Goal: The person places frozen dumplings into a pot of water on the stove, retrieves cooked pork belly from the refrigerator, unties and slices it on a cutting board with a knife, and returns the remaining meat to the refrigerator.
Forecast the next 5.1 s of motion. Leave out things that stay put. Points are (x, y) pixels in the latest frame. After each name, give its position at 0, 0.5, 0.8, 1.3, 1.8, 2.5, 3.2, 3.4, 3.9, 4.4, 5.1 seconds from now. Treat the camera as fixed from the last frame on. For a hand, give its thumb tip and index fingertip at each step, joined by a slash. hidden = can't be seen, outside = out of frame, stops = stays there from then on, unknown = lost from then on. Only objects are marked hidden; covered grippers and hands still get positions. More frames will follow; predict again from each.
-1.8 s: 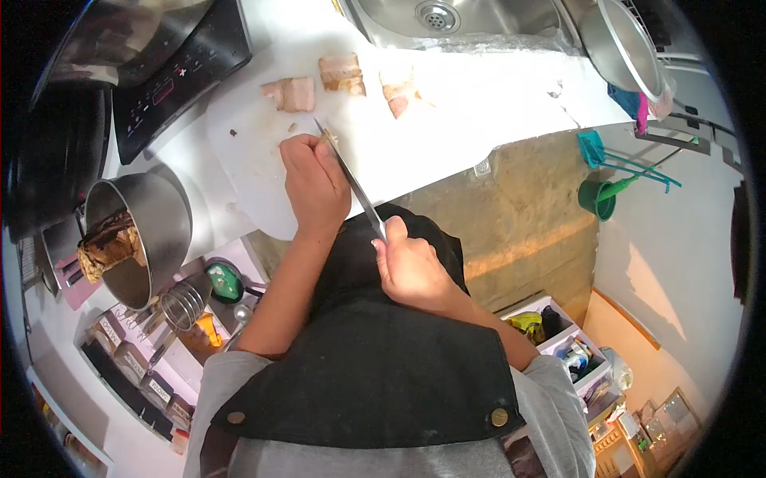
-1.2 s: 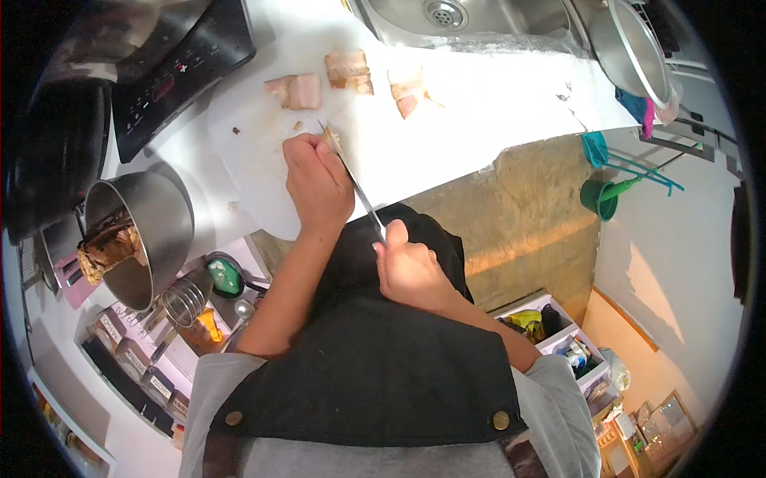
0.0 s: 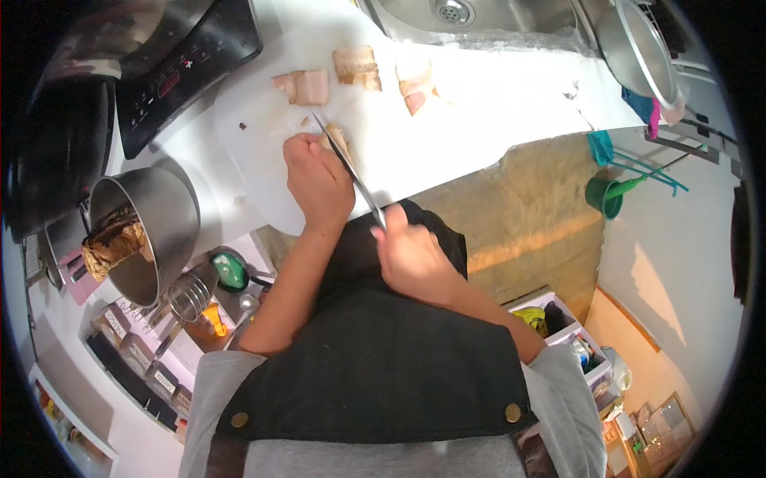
kitchen knife: (358, 183) (351, 179) (348, 175) (356, 189) (363, 192) (376, 189) (359, 205) (354, 212) (353, 195) (364, 198) (362, 194)
small piece of cooked pork belly: (328, 141) (322, 141) (323, 141) (279, 167) (281, 169) stops
thin pork belly slice: (340, 143) (340, 143) (340, 143) (340, 143) (343, 145) (297, 91) (336, 169) (333, 173) (291, 103) (296, 83) (292, 82)
left hand: (319, 143)/(314, 140) (315, 144)/(314, 139) (318, 144)/(313, 143) (296, 158)/(272, 156) (347, 172)/(336, 151) (287, 110)/(284, 109) (334, 198)/(337, 188) (330, 207)/(329, 200) (306, 127)/(305, 121) (286, 80)/(276, 83) (285, 97)/(269, 98)
right hand: (378, 237)/(394, 229) (372, 232)/(388, 228) (369, 226)/(382, 223) (389, 235)/(397, 230) (397, 231)/(410, 228) (415, 242)/(431, 237) (416, 246)/(420, 232) (415, 249)/(417, 233) (419, 239)/(419, 225) (419, 244)/(424, 234) (417, 243)/(423, 234)

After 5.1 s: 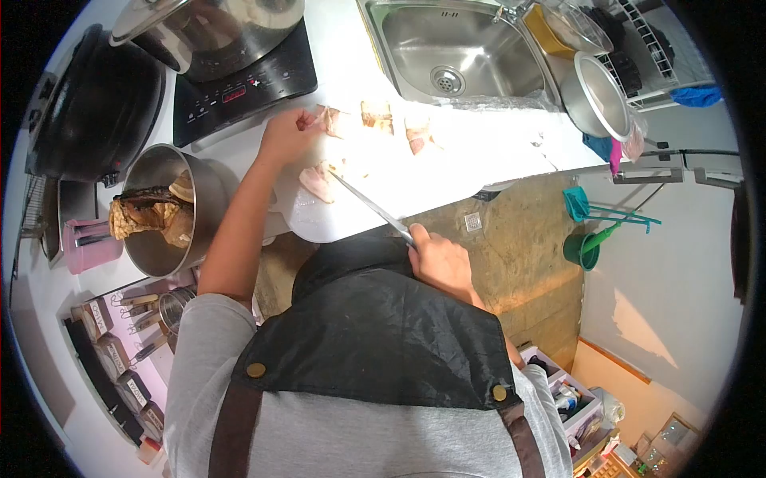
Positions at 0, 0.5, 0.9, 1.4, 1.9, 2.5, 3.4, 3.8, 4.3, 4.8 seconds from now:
kitchen knife: (376, 208) (376, 208) (376, 209) (377, 210) (400, 204) (375, 194) (366, 216) (364, 212) (362, 208) (349, 194)
small piece of cooked pork belly: (316, 183) (316, 183) (316, 183) (316, 183) (316, 183) (336, 177) (329, 181) stops
left hand: (323, 130)/(309, 129) (316, 119)/(311, 114) (318, 127)/(320, 120) (331, 126)/(336, 115) (304, 169)/(295, 150) (333, 171)/(326, 162) (327, 175)/(320, 172) stops
right hand: (417, 248)/(421, 241) (415, 249)/(420, 241) (415, 249)/(421, 241) (413, 251)/(421, 243) (420, 241)/(425, 231) (395, 242)/(405, 238) (391, 258)/(404, 256) (390, 250)/(402, 251) (383, 244)/(397, 243) (374, 234)/(387, 234)

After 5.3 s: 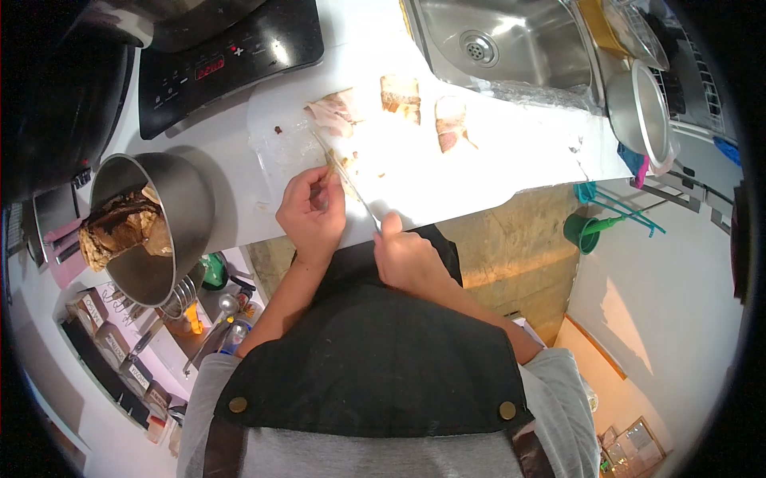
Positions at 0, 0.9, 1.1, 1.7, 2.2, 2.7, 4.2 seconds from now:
kitchen knife: (354, 190) (359, 190) (367, 195) (394, 215) (401, 215) (414, 221) (375, 235)
small piece of cooked pork belly: (335, 173) (333, 200) (331, 201) (344, 202) (344, 202) (344, 202) (337, 200)
thin pork belly slice: (351, 167) (356, 177) (357, 179) (373, 191) (407, 113) (398, 99) (399, 104)
left hand: (333, 178)/(324, 169) (336, 199)/(331, 181) (325, 211)/(325, 191) (368, 200)/(374, 190) (410, 131)/(409, 123) (396, 91)/(390, 81) (330, 198)/(325, 188)
right hand: (376, 238)/(391, 237) (384, 227)/(395, 226) (400, 234)/(414, 225) (423, 245)/(441, 234) (427, 256)/(445, 247) (434, 266)/(450, 260) (400, 286)/(414, 282)

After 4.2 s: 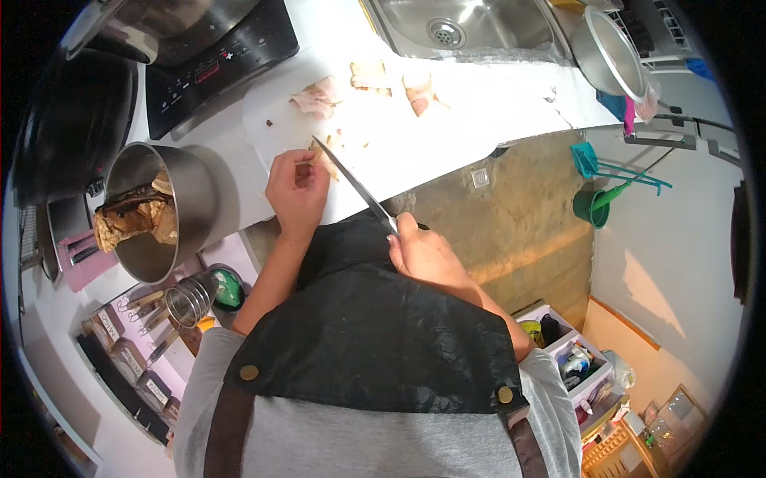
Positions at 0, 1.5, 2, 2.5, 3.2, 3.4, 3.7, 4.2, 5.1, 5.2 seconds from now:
kitchen knife: (363, 192) (357, 192) (356, 189) (348, 183) (345, 175) (336, 169) (319, 157) (363, 173) (445, 205) (447, 207)
thin pork belly slice: hidden hidden hidden hidden hidden hidden (336, 151) (336, 151) (397, 116) (422, 103)
left hand: (318, 164)/(312, 155) (316, 165)/(311, 156) (316, 166)/(311, 154) (316, 165)/(309, 155) (316, 168)/(307, 159) (315, 167)/(306, 158) (316, 168)/(307, 159) (316, 175)/(304, 152) (391, 127)/(396, 117) (417, 114)/(422, 105)
right hand: (395, 239)/(408, 235) (391, 241)/(406, 239) (386, 234)/(401, 234) (380, 224)/(394, 222) (378, 212)/(393, 211) (370, 203)/(383, 201) (359, 192)/(368, 187) (402, 203)/(407, 186) (470, 261)/(478, 254) (470, 263)/(477, 256)

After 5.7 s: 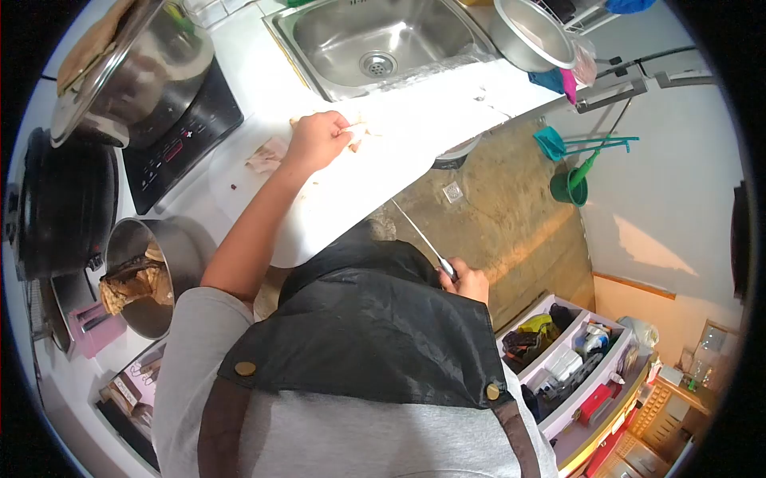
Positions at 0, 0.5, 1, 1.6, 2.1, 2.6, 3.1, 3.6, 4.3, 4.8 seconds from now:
kitchen knife: (413, 225) (410, 227) (378, 213) (349, 187) (339, 209) (345, 198) (339, 201) (376, 172) (330, 212) (337, 205)
small piece of cooked pork belly: (281, 208) (281, 208) (281, 208) (281, 208) (280, 205) hidden hidden hidden (155, 277) (155, 277)
thin pork belly slice: (353, 128) (323, 122) (317, 131) stops
large chunk of cooked pork belly: (154, 251) (154, 251) (154, 251) (154, 251) (154, 251) (154, 251) (167, 242) (142, 269) (273, 210) (274, 209)
left hand: (350, 138)/(343, 129) (320, 125)/(311, 122) (293, 220)/(281, 192) (209, 226)/(205, 222) (255, 234)/(251, 219) (145, 277)/(140, 274) (172, 256)/(168, 231) (155, 288)/(124, 258) (273, 206)/(258, 203) (270, 208)/(245, 204)
right hand: (441, 272)/(446, 266) (436, 267)/(442, 262) (404, 241)/(414, 239) (375, 222)/(385, 218) (361, 234)/(370, 229) (368, 227)/(376, 222) (366, 230)/(376, 225) (383, 214)/(388, 214) (372, 239)/(375, 225) (377, 237)/(388, 229)

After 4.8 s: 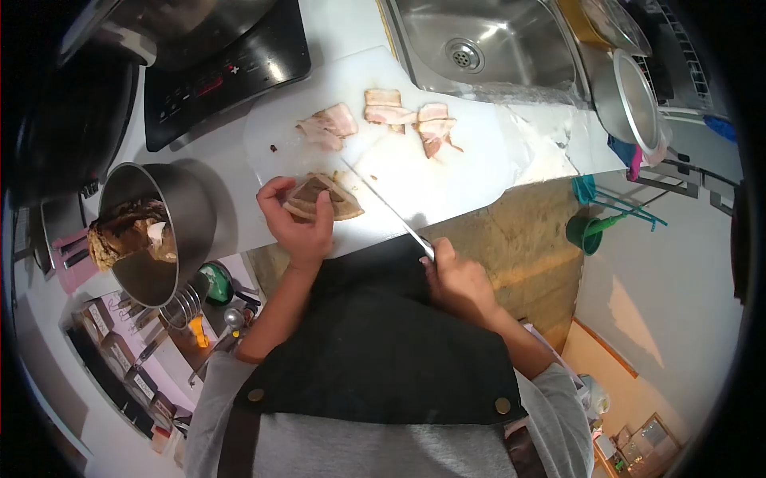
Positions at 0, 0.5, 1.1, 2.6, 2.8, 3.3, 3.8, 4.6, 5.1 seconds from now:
kitchen knife: (393, 212) (385, 226) (393, 213) (374, 227) (371, 222) (368, 216) (348, 195) (358, 198) (361, 199)
large chunk of cooked pork belly: (323, 198) (321, 202) (329, 189) (327, 186) (327, 186) (326, 187) (321, 184) stops
left hand: (317, 193)/(288, 181) (339, 207)/(289, 189) (339, 198)/(309, 183) (334, 185)/(310, 169) (332, 183)/(310, 169) (334, 185)/(307, 172) (331, 180)/(304, 169) stops
right hand: (425, 263)/(438, 258) (417, 269)/(430, 263) (417, 257)/(431, 251) (401, 272)/(420, 270) (399, 267)/(416, 264) (395, 253)/(410, 253) (384, 240)/(399, 239) stops

